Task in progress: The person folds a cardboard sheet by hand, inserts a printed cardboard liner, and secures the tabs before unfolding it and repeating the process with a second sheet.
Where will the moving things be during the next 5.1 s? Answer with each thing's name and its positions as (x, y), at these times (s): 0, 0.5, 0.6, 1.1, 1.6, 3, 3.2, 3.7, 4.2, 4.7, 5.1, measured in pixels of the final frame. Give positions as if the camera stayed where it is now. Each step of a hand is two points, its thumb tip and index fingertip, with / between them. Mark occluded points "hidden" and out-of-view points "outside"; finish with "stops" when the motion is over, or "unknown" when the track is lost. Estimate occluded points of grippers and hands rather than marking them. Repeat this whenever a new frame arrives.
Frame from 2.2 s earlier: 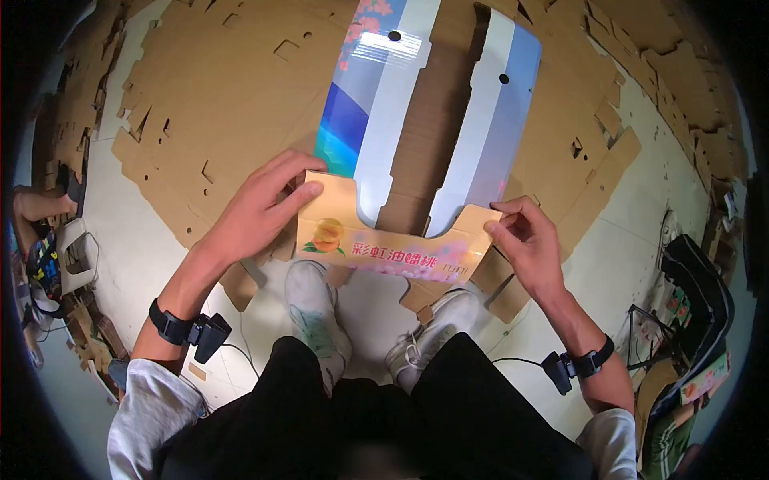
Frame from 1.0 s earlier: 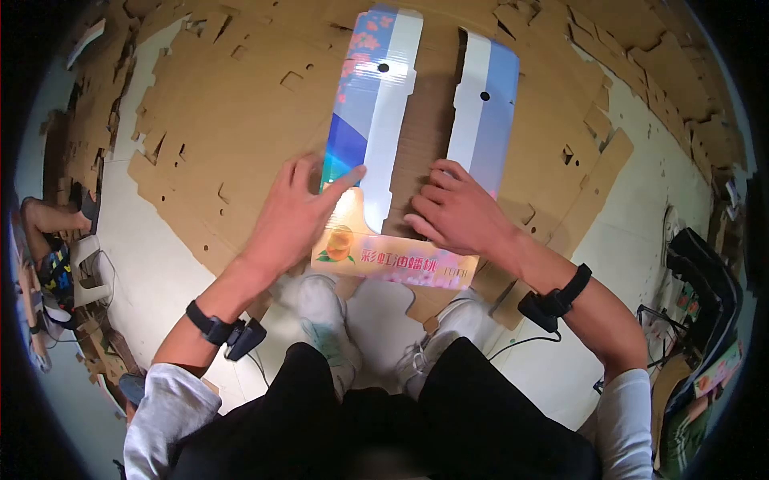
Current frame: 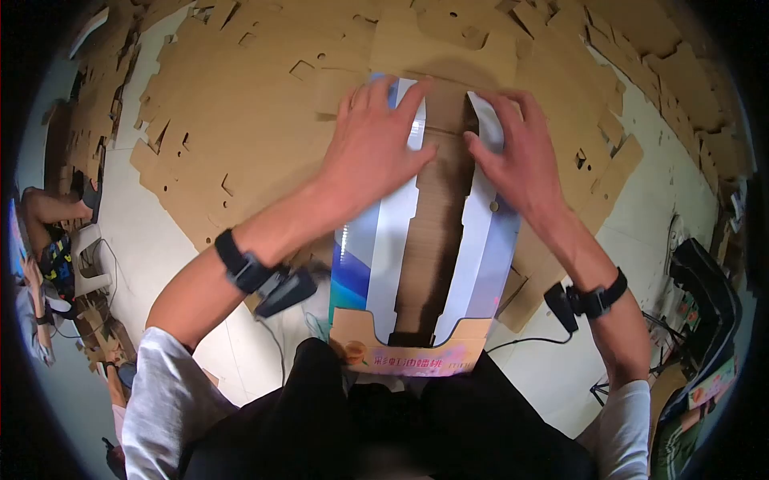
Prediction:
printed cardboard peach box: (427, 228) (441, 226) (449, 232) (445, 238) (446, 232) (456, 296) (457, 287) (455, 252) (441, 230) (455, 225) (451, 208)
left hand: (420, 141)/(420, 89) (432, 144)/(420, 134) (432, 140)/(420, 133) (334, 86)/(349, 91) (379, 73)/(391, 87) (383, 131)/(404, 119) (382, 136)/(402, 127) (383, 129)/(392, 129) (380, 125)/(389, 124) (381, 132)/(394, 122) (379, 133)/(394, 121)
right hand: (476, 133)/(486, 102) (486, 153)/(491, 124) (487, 155)/(494, 126) (478, 161)/(496, 153) (562, 146)/(551, 141) (530, 156)/(513, 149) (530, 162)/(513, 155) (526, 161)/(515, 160) (531, 156)/(520, 154) (534, 160)/(526, 154) (537, 162)/(530, 158)

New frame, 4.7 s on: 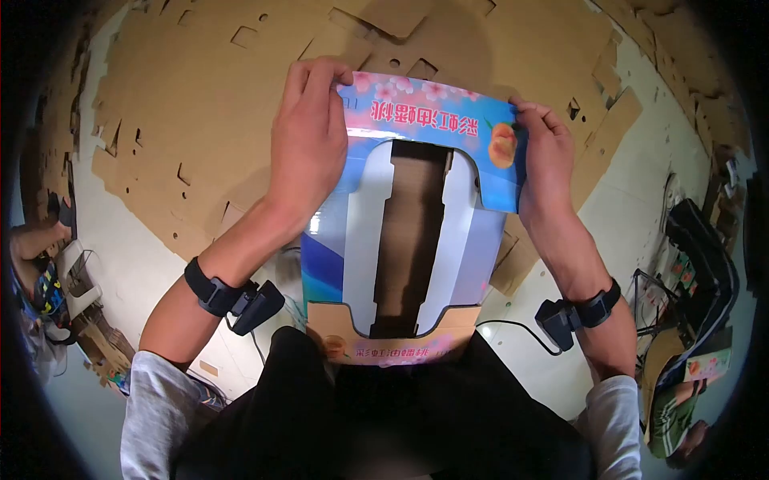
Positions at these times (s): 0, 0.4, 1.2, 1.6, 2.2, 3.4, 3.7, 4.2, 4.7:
printed cardboard peach box: (411, 222) (406, 181) (393, 246) (409, 224) (441, 208) (617, 252) (620, 265) stops
printed cardboard peach box: hidden hidden hidden hidden (222, 124) (226, 133) (224, 140) (193, 121) (298, 135)
left hand: (328, 90)/(343, 77) (327, 92)/(344, 75) (387, 219)/(399, 203) (378, 294)/(370, 282) (314, 230)/(327, 205) (287, 242)/(302, 197) (266, 235)/(268, 197) (201, 186)/(212, 176) (307, 333)/(341, 305)
right hand: (522, 111)/(512, 104) (526, 112)/(517, 108) (420, 228)/(426, 217) (399, 298)/(421, 287) (448, 258)/(473, 259) (596, 194)/(598, 187) (529, 146)/(522, 149) (466, 104)/(465, 116) (494, 96)/(480, 100)

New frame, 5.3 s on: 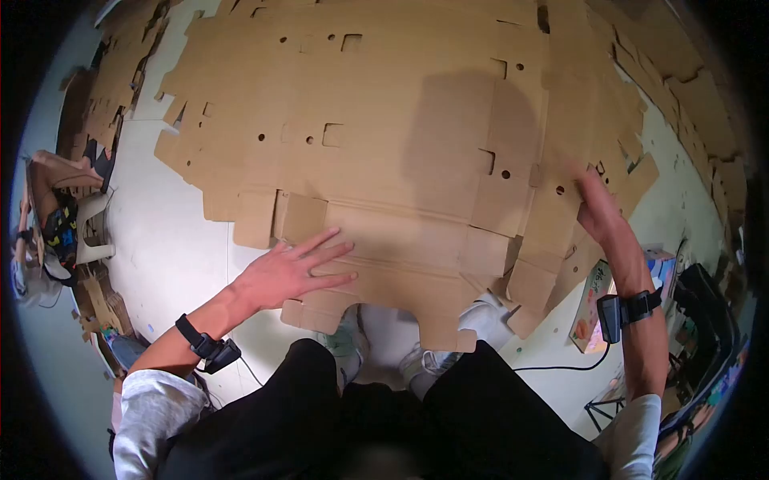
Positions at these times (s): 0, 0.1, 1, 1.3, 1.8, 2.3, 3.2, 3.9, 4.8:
printed cardboard peach box: (402, 150) (407, 151) (448, 165) (446, 170) (458, 165) (459, 163) (415, 162) (418, 156) (460, 160)
left hand: (298, 283)/(351, 279) (301, 274)/(354, 259) (355, 291)/(375, 279) (369, 275)/(358, 213) (343, 273)/(373, 230) (351, 278)/(364, 255) (294, 238)/(294, 206) (292, 241)/(280, 177) (358, 277)/(428, 294)
right hand: (570, 151)/(555, 152) (558, 177)/(557, 172) (559, 301)/(563, 274) (554, 298)/(569, 260) (537, 308)/(570, 251) (554, 285)/(558, 264) (494, 255)/(517, 208) (503, 217)/(524, 189) (490, 228)/(515, 195)

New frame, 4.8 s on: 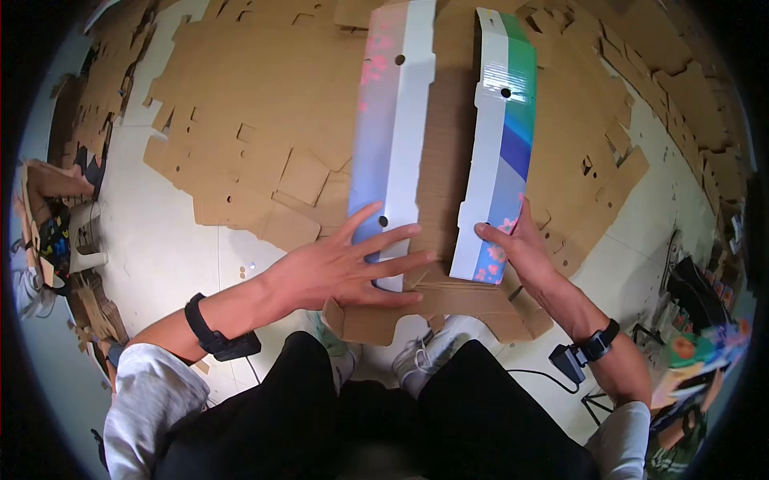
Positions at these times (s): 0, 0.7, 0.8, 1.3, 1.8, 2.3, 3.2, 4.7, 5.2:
printed cardboard peach box: (445, 162) (429, 162) (428, 161) (438, 161) (439, 160) (444, 162) (438, 165) (443, 170) (448, 232)
left hand: (347, 279)/(417, 294) (347, 289)/(391, 298) (354, 293)/(386, 296) (387, 276)/(400, 268) (349, 281)/(359, 247) (352, 250)/(334, 210) (351, 228)/(347, 186) (409, 234)/(419, 218) (413, 282)/(422, 268)
right hand: (477, 227)/(502, 194) (477, 229)/(502, 196) (477, 231)/(502, 197) (476, 231)/(498, 199) (483, 231)/(495, 203) (532, 251)/(522, 234) (504, 236)/(514, 230) (440, 239)/(452, 231) (443, 327)/(438, 315)

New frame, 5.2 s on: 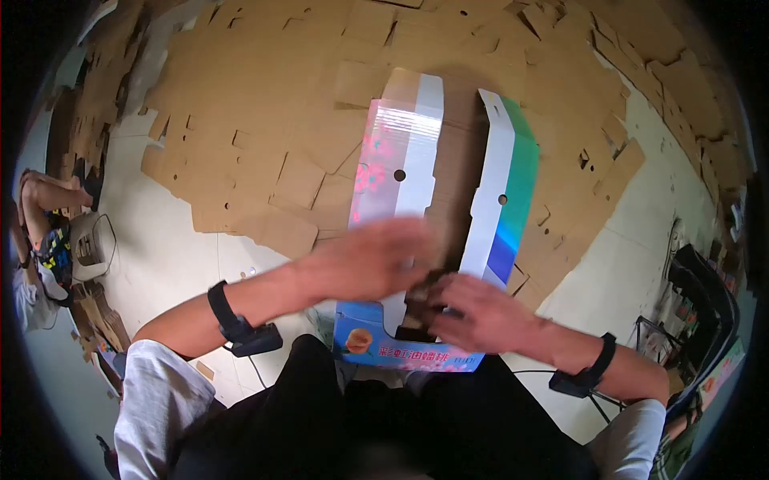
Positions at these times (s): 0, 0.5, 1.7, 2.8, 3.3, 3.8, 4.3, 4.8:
printed cardboard peach box: (442, 228) (461, 246) (469, 252) (477, 253) (464, 232) (455, 214) (449, 253) (443, 254)
left hand: (409, 279)/(417, 265) (445, 142)/(435, 117) (431, 66)/(421, 73) (386, 139)/(403, 124) (385, 132)/(397, 127) (389, 139)/(400, 125) (427, 241)/(434, 232) (425, 250)/(410, 241)
right hand: (440, 324)/(435, 312) (502, 164)/(507, 135) (569, 121)/(572, 104) (543, 164)/(532, 159) (544, 171)/(531, 166) (542, 172)/(531, 166) (446, 260)/(454, 252) (438, 263)/(463, 259)

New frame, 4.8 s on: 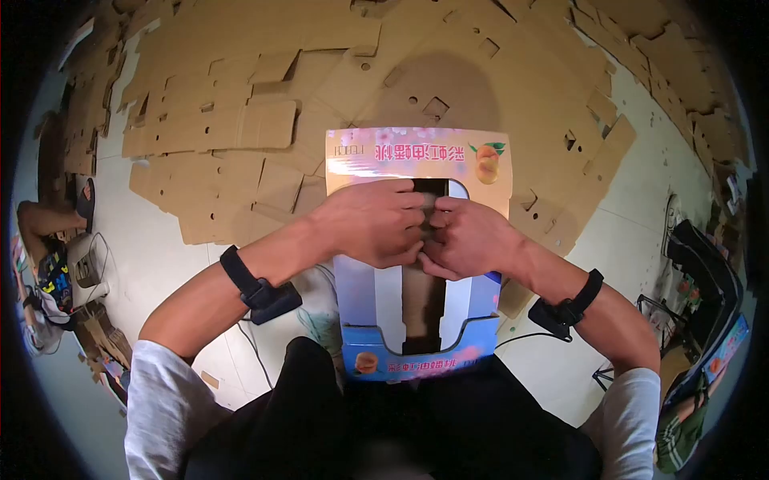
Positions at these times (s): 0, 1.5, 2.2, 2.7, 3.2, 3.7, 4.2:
printed cardboard peach box: (421, 254) (644, 245) (641, 261) stops
printed cardboard peach box: hidden (391, 161) (333, 107) (402, 82) (418, 113) (417, 151) (416, 151)
left hand: (408, 248)/(392, 240) (389, 274)/(414, 270) (287, 252)/(302, 240) (311, 250)/(329, 233) (314, 241)/(322, 185) (314, 260)/(347, 216) (307, 254)/(342, 215)
right hand: (422, 261)/(449, 254) (622, 187)/(602, 185) (500, 119)/(501, 105) (557, 194)/(564, 182) (486, 250)/(501, 219) (467, 259)/(470, 277) (521, 296)/(518, 260)

